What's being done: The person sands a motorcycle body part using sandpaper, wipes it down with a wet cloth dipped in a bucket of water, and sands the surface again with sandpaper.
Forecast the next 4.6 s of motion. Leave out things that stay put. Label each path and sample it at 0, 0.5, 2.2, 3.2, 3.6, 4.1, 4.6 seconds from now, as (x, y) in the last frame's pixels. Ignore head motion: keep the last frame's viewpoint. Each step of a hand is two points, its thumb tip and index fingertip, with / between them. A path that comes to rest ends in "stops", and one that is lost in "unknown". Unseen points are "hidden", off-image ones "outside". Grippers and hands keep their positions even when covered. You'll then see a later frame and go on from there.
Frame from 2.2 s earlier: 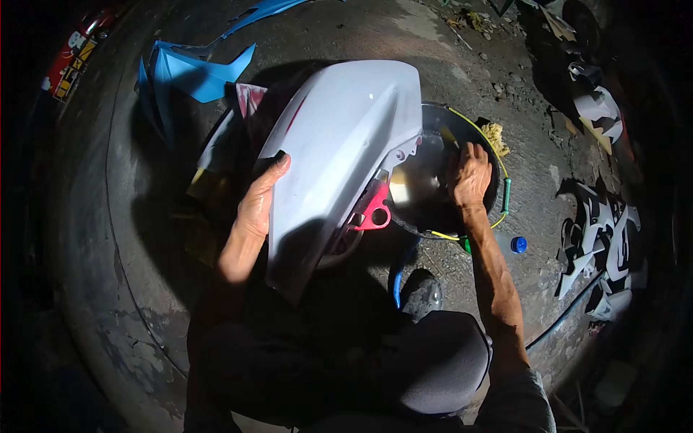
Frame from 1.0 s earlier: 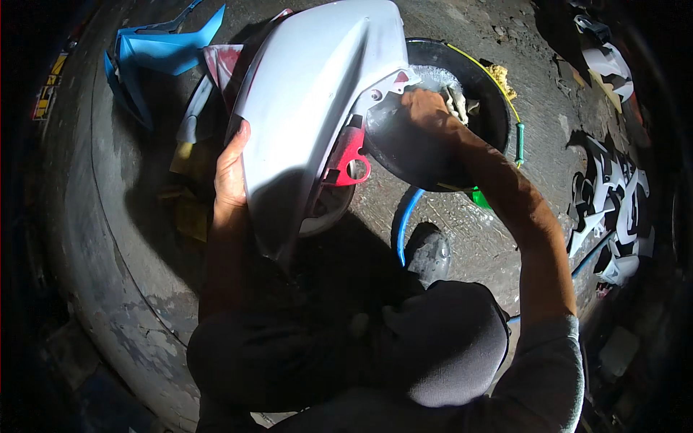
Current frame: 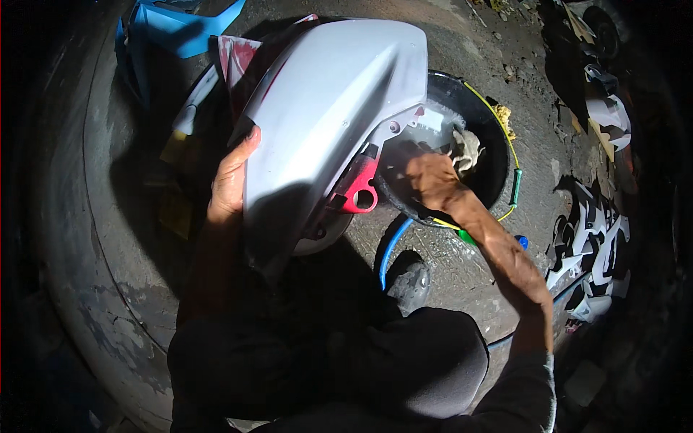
white motorcycle fairing: (317, 138) (318, 140) (313, 136) (337, 130) (320, 136) (319, 133) (322, 124)
pale yellow cloth: (466, 152) (466, 152) hidden (418, 167) (410, 151) (402, 156) (404, 152)
right hand: (401, 177)/(401, 177) (413, 150)/(409, 137) (429, 177)/(434, 163) (469, 167)/(463, 153) (438, 156)/(438, 148) (467, 137)/(472, 130) (425, 167)/(417, 161)

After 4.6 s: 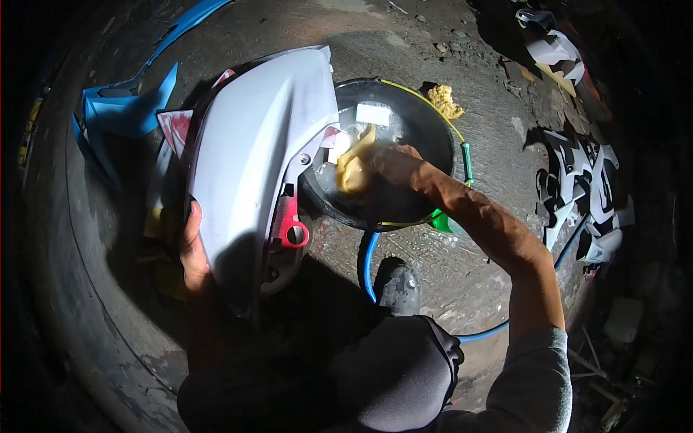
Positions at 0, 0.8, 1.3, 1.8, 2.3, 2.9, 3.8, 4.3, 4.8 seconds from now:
white motorcycle fairing: (258, 168) (265, 176) (248, 187) (246, 185) (232, 180) (221, 183) (234, 190) (253, 177) hidden
pale yellow cloth: (355, 165) (384, 153) (368, 158) (348, 172) (348, 172) (348, 172) (346, 170) (378, 152) (368, 149)
left hand: (199, 200)/(232, 184) (196, 194)/(223, 178) (189, 196)/(222, 176) (187, 202)/(212, 183) (175, 200)/(201, 178) (167, 204)/(190, 179) (190, 195)/(214, 177) (187, 196)/(213, 176) unknown
right hand: (382, 171)/(373, 168) (402, 174)/(394, 172) (402, 182)/(396, 182) (400, 140)/(410, 129) (404, 135)/(406, 125) (395, 152)/(388, 138) (408, 170)/(395, 160) (388, 164)/(386, 154) (381, 163)/(374, 151)

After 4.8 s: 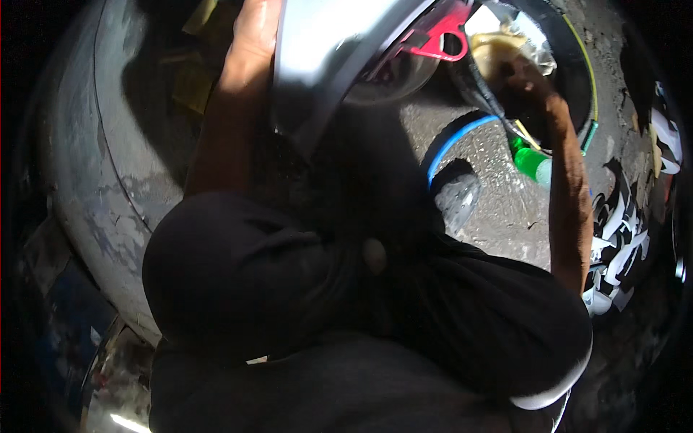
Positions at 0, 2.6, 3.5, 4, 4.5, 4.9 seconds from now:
pale yellow cloth: (494, 52) (480, 48) (487, 52) stops
right hand: (494, 72)/(490, 59) (518, 80)/(507, 61) (512, 91)/(512, 79) (495, 70)/(507, 60) (526, 71)/(522, 73) (501, 113)/(493, 97)

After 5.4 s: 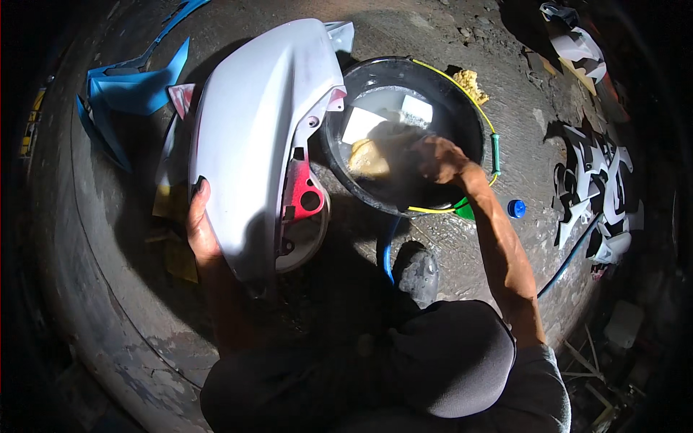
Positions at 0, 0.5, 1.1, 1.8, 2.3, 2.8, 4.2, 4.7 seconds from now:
white motorcycle fairing: (258, 143) (258, 136) (264, 131) (260, 142) (272, 136) (266, 142) (264, 145) (259, 148)
folded sandpaper piece: hidden hidden hidden hidden hidden hidden (388, 162) (375, 173)
yellow-backed sandpaper sheet: hidden hidden (402, 124) (405, 104) (417, 122) (421, 116) (380, 113) (380, 113)
right hand: (431, 162)/(424, 148) (408, 198)/(410, 177) (402, 137)/(402, 118) (413, 106)/(410, 103) (427, 133)/(424, 115) (451, 125)/(445, 116) (448, 148)/(437, 134) (389, 170)/(374, 158)

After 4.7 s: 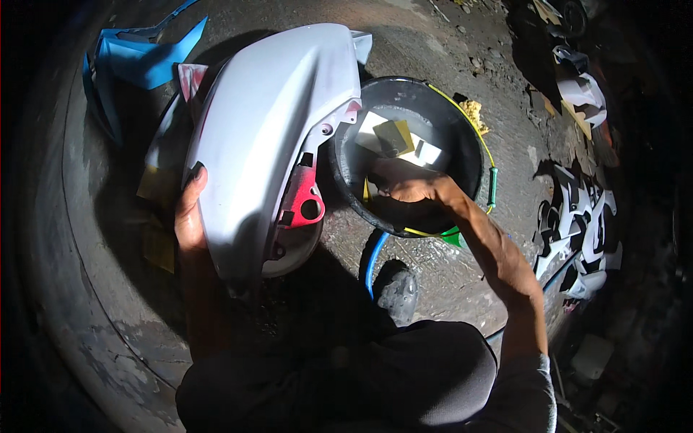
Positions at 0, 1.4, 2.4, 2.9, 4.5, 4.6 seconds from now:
white motorcycle fairing: (271, 143) (263, 155) (251, 173) (263, 154) (264, 157) (263, 166)
folded sandpaper piece: (375, 188) (396, 154) (379, 150) (411, 134) (230, 220) (219, 186)
left hand: (202, 168)/(229, 152) (200, 156)/(241, 137) (195, 160)/(239, 140) (216, 154)/(259, 148) (203, 164)/(255, 148) (199, 164)/(253, 144)
right hand: (387, 188)/(374, 173) (399, 154)/(398, 145) (384, 150)/(372, 143) (434, 146)/(424, 131) (294, 230)/(263, 225) (296, 202)/(255, 186)

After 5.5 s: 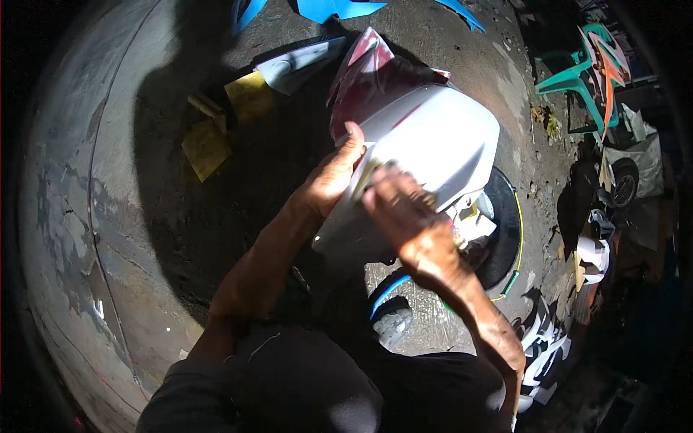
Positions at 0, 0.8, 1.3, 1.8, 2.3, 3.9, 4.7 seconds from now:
white motorcycle fairing: (417, 162) (425, 158) (416, 166) (420, 162) (428, 161) (427, 159) (431, 154)
folded sandpaper piece: (379, 182) (386, 193) (421, 144) (393, 194) (407, 162) (412, 142) (411, 140)
left hand: (352, 122)/(401, 154) (330, 116)/(395, 150) (324, 119)/(395, 153) (320, 121)/(389, 149) (349, 123)/(412, 155) (368, 155)/(373, 161) (381, 143)/(382, 147)
right hand: (400, 221)/(382, 187) (376, 230)/(371, 195) (427, 198)/(428, 155) (378, 242)/(369, 206) (415, 214)/(406, 183) (417, 192)/(417, 149) (383, 213)/(408, 145)

